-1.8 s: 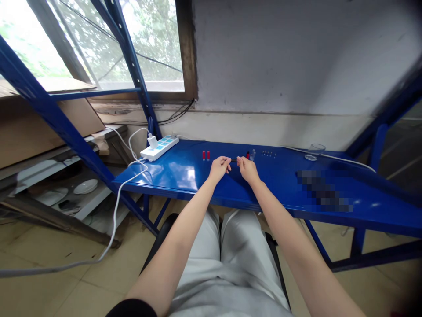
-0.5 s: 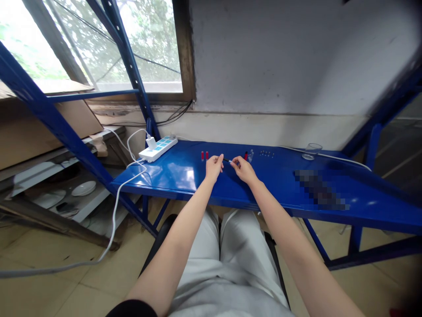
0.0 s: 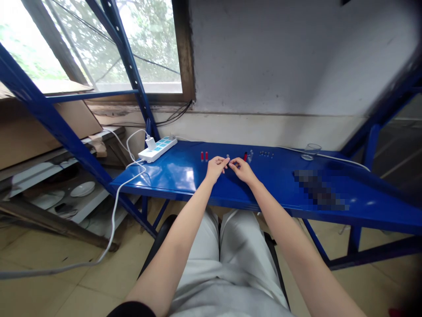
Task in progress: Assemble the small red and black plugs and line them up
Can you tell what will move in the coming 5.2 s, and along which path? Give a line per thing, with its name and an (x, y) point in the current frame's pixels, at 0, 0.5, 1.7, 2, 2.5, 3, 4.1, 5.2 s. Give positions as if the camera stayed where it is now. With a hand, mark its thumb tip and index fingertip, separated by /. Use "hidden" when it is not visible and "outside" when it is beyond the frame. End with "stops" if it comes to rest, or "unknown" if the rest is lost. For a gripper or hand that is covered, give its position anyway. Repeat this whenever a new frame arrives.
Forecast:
small red plug: (206, 156) (206, 156) (206, 156) (206, 156) (206, 156) hidden (227, 161) (227, 161)
left hand: (229, 158)/(225, 162) (227, 160)/(227, 160) (220, 161)/(223, 159) (215, 160)/(216, 156) (219, 166)/(219, 158) (213, 160)/(205, 147) (224, 160)/(225, 159) (224, 159)/(225, 158)
right hand: (231, 164)/(231, 165) (230, 167)/(233, 169) (252, 164)/(251, 163) (249, 163)/(250, 165) (249, 164)/(252, 165) (249, 154)/(250, 154) (235, 160)/(233, 166) (234, 160)/(232, 166)

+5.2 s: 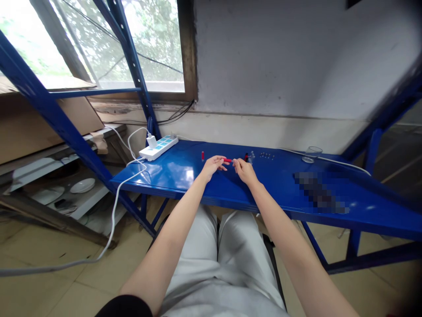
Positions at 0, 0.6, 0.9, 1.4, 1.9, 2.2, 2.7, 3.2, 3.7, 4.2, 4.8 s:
small red plug: (203, 156) (203, 156) (203, 156) (203, 156) (203, 156) (203, 156) (203, 156) (203, 156) hidden hidden (225, 159)
small red plug: (228, 161) (228, 161) (227, 162) (224, 162) (224, 163) (233, 166) (246, 163) stops
left hand: (225, 159)/(226, 159) (226, 159)/(226, 159) (226, 160)/(225, 160) (227, 166)/(226, 165) (227, 165)/(226, 165) (236, 168)/(235, 168) (247, 165)/(246, 166) (246, 166)/(243, 166) (217, 146)/(214, 143) (207, 152)/(204, 155) (222, 157)/(222, 159)
right hand: (235, 160)/(232, 166) (232, 164)/(230, 163) (231, 165)/(229, 164) (242, 168)/(242, 168) (251, 167)/(252, 170) (251, 166)/(252, 169) (251, 166)/(252, 168) (251, 166)/(252, 168) (255, 160)/(259, 157) (256, 157)/(256, 156) (235, 163)/(234, 165)

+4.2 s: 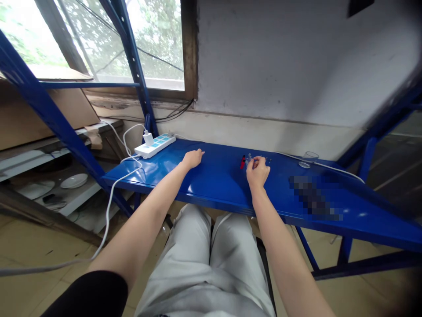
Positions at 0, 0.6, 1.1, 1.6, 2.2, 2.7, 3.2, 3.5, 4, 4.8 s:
small red plug: hidden (221, 161) (223, 164) (224, 165) (241, 164) (241, 168) (241, 167) (242, 167) (238, 164) (237, 165)
left hand: (204, 153)/(201, 155) (219, 159)/(219, 161) (221, 162)/(222, 163) (224, 165)/(223, 163) (243, 168)/(240, 168) (242, 173)/(239, 174) (242, 171)/(244, 165) (238, 169)/(241, 169) (234, 163)/(234, 163) (236, 165)/(237, 165)
right hand: (253, 160)/(253, 159) (232, 165)/(231, 167) (229, 167)/(228, 164) (228, 169)/(226, 166) (247, 172)/(247, 172) (247, 173)/(247, 174) (248, 173)/(248, 174) (247, 174)/(247, 175) (242, 173)/(242, 174) (238, 170)/(239, 172)

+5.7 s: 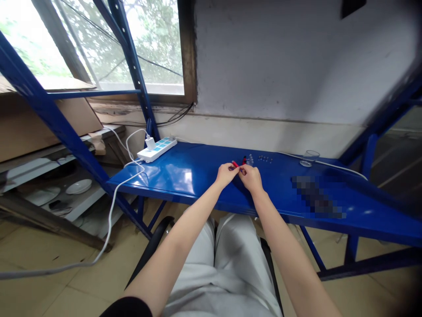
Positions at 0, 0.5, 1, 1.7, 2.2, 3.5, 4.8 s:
small red plug: (235, 165) (223, 160) (197, 159) stops
left hand: (239, 168)/(237, 170) (226, 166)/(223, 167) (199, 164)/(197, 164) (204, 164)/(196, 157) (240, 171)/(245, 158) (235, 165)/(234, 165) (237, 169)/(240, 163)
right hand: (239, 170)/(239, 173) (232, 170)/(232, 170) (234, 168)/(234, 171) (255, 161)/(253, 163) (249, 171)/(251, 169) (248, 170)/(247, 171) (240, 170)/(241, 172)

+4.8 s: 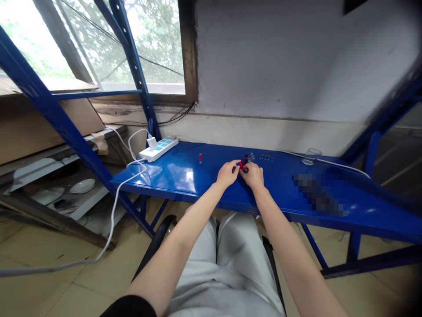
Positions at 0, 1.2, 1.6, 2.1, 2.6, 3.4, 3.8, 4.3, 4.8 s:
small red plug: (240, 165) (212, 158) (206, 159) stops
left hand: (238, 168)/(241, 162) (212, 154)/(213, 153) (207, 155)/(207, 155) (205, 156)/(205, 155) (203, 156)/(205, 155) (220, 150)/(221, 147) (244, 168)/(248, 156) (241, 164)/(242, 163) (237, 163)/(236, 162)
right hand: (241, 169)/(243, 171) (238, 168)/(238, 168) (238, 169)/(238, 169) (238, 169)/(238, 170) (239, 168)/(238, 169) (252, 169)/(254, 169) (249, 167)/(252, 166) (249, 165)/(251, 167) (247, 167)/(247, 169)

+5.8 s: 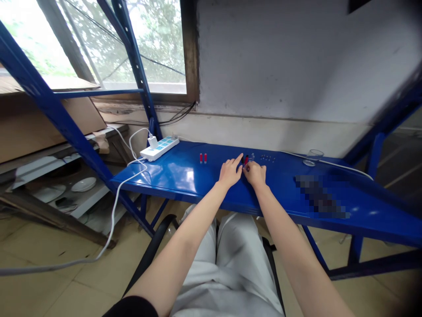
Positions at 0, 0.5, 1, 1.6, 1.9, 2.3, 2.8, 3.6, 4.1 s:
small black plug: (243, 162) (240, 164) (239, 164) (238, 159) (220, 153) (211, 158) stops
left hand: (241, 166)/(243, 154) (240, 165)/(241, 162) (239, 165)/(239, 164) (238, 156)/(238, 157) (216, 148)/(219, 150) (207, 157)/(212, 156) (205, 155)/(210, 156) (218, 152)/(222, 148) (245, 166)/(250, 154)
right hand: (246, 167)/(246, 170) (245, 167)/(245, 167) (241, 168)/(243, 171) (239, 166)/(241, 166) (238, 166)/(239, 166) (238, 167)/(239, 168) (239, 167)/(239, 168) (250, 165)/(249, 169) (253, 168)/(254, 167)

